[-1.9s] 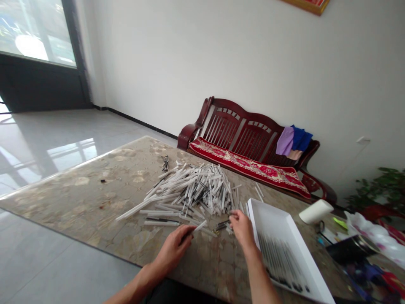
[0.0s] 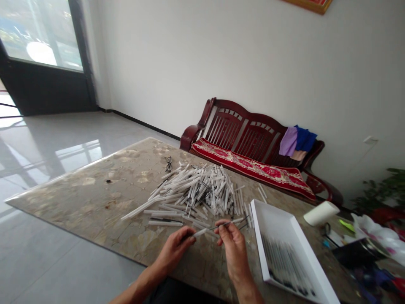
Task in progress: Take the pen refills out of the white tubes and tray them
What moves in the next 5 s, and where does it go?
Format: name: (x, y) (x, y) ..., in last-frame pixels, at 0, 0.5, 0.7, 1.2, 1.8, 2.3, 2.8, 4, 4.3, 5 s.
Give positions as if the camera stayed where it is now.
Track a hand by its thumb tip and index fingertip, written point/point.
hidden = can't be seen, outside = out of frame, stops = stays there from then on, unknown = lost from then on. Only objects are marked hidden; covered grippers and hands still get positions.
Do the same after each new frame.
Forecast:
translucent white pen tube: (196, 235) (195, 233) (190, 230) (194, 231) (198, 233) (198, 234) (199, 234) (202, 239) (202, 242) (204, 243)
thin pen refill: (227, 223) (216, 223) (201, 219) hidden hidden hidden hidden hidden hidden hidden
left hand: (195, 237)/(196, 241) (195, 236)/(195, 239) (192, 233)/(193, 237) (194, 235)/(195, 236) (195, 237)/(199, 237) (195, 238)/(199, 237) (196, 238)/(200, 237) (197, 243)/(203, 242) (196, 246)/(203, 245) (194, 245)/(201, 246)
right hand: (219, 225)/(215, 225) (208, 231)/(206, 222) (228, 217)/(224, 214) (235, 217)/(233, 219) (213, 221)/(213, 221) (211, 226)/(210, 224) (214, 228)/(210, 226) (214, 233)/(211, 239) (214, 235)/(214, 246) (220, 232)/(216, 250)

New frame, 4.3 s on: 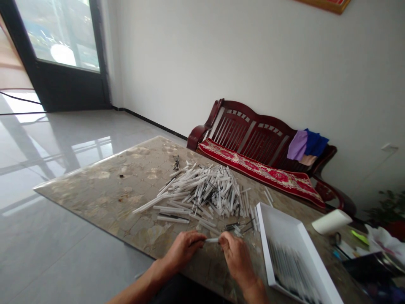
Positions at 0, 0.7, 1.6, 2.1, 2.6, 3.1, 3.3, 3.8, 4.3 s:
translucent white pen tube: (208, 241) (209, 241) (192, 226) (195, 226) (197, 231) (204, 238) (202, 233) (205, 242) (285, 249)
left hand: (202, 244)/(208, 243) (200, 243)/(206, 244) (195, 223)/(193, 226) (196, 224)/(194, 228) (199, 229)/(197, 232) (205, 234)/(202, 236) (203, 229)/(200, 234) (209, 245)/(212, 246) (196, 237)/(205, 235)
right hand: (219, 235)/(219, 245) (226, 231)/(221, 249) (239, 225)/(234, 222) (220, 231)/(214, 229) (216, 236)/(210, 235) (229, 225)/(221, 221) (218, 238)/(214, 236) (227, 239)/(215, 242) (281, 237)/(279, 243)

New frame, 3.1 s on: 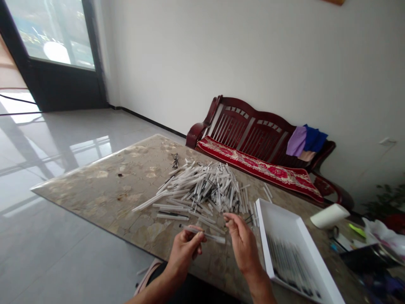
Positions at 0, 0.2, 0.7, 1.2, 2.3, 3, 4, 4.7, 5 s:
translucent white pen tube: (204, 235) (202, 229) (205, 238) (285, 244) hidden hidden hidden hidden hidden
translucent white pen tube: hidden hidden hidden (208, 224) (208, 224) (191, 215) (200, 227) (207, 238) (204, 232)
thin pen refill: hidden hidden hidden hidden hidden (227, 221) (229, 223) (216, 239) hidden
left hand: (204, 230)/(202, 232) (202, 226)/(200, 231) (209, 241)/(212, 242) (196, 233)/(205, 232) (192, 232)/(197, 233) (195, 221)/(197, 224) (196, 230)/(201, 228) (201, 239)/(209, 236) (201, 236)/(205, 230)
right hand: (228, 221)/(221, 217) (217, 235)/(214, 232) (227, 235)/(215, 238) (281, 233)/(279, 238) (223, 231)/(225, 223) (226, 224)/(221, 222) (232, 223)/(228, 224) (216, 243)/(209, 233) (233, 224)/(231, 219)

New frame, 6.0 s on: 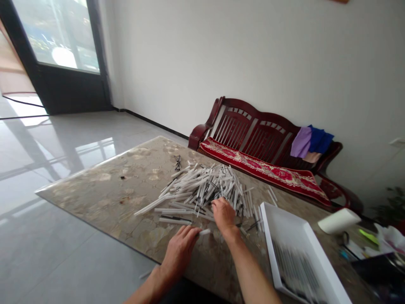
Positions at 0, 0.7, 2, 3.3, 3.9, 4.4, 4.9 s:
translucent white pen tube: (199, 234) (202, 231) (205, 238) (193, 225) (196, 225) (199, 225) (199, 227)
left hand: (199, 236)/(202, 234) (199, 233)/(203, 233) (200, 238)/(204, 240) (197, 222)/(193, 222) (196, 223)/(194, 223) stops
right hand: (214, 205)/(211, 205) (218, 205)/(216, 208) (218, 229)/(216, 240) (247, 232)/(242, 224) (242, 229)/(239, 225) (221, 228)/(221, 227) (215, 233)/(214, 231)

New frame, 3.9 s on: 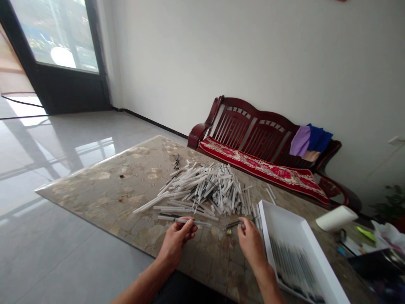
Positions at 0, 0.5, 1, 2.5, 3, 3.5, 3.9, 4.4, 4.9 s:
translucent white pen tube: (194, 222) (197, 221) (196, 224) hidden (316, 274) (315, 272) hidden hidden hidden
translucent white pen tube: (171, 218) (171, 218) (171, 218) (171, 218) (171, 218) (171, 218) (226, 231) (205, 234) (202, 232)
small black pen tip: hidden hidden hidden (258, 270) (258, 270) (258, 270) (257, 271) (256, 272) (245, 250)
left hand: (194, 220)/(192, 220) (194, 219)/(192, 219) (195, 220)/(194, 222) (190, 227)/(195, 225) (192, 229)/(194, 230) (200, 232)/(202, 230) (232, 233)/(231, 234) (200, 232)/(202, 230) (200, 233)/(198, 229)
right hand: (239, 225)/(236, 222) (218, 225)/(219, 223) (213, 229)/(212, 227) unknown

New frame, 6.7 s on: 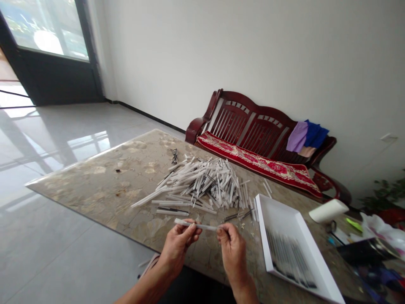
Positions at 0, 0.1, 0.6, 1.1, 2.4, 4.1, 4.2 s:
translucent white pen tube: (196, 225) (198, 226) (200, 229) (201, 231) (314, 246) hidden hidden
left hand: (200, 225)/(193, 223) (201, 227)/(195, 224) (202, 228)/(197, 226) (204, 230)/(200, 229) (181, 216)/(182, 213) (183, 220)/(187, 221) (184, 222)/(192, 220)
right hand: (219, 228)/(217, 234) (221, 227)/(219, 238) (223, 230)/(221, 242) (221, 242)/(217, 247) (317, 266)/(312, 269) (228, 201)/(230, 201) (225, 208)/(226, 215)

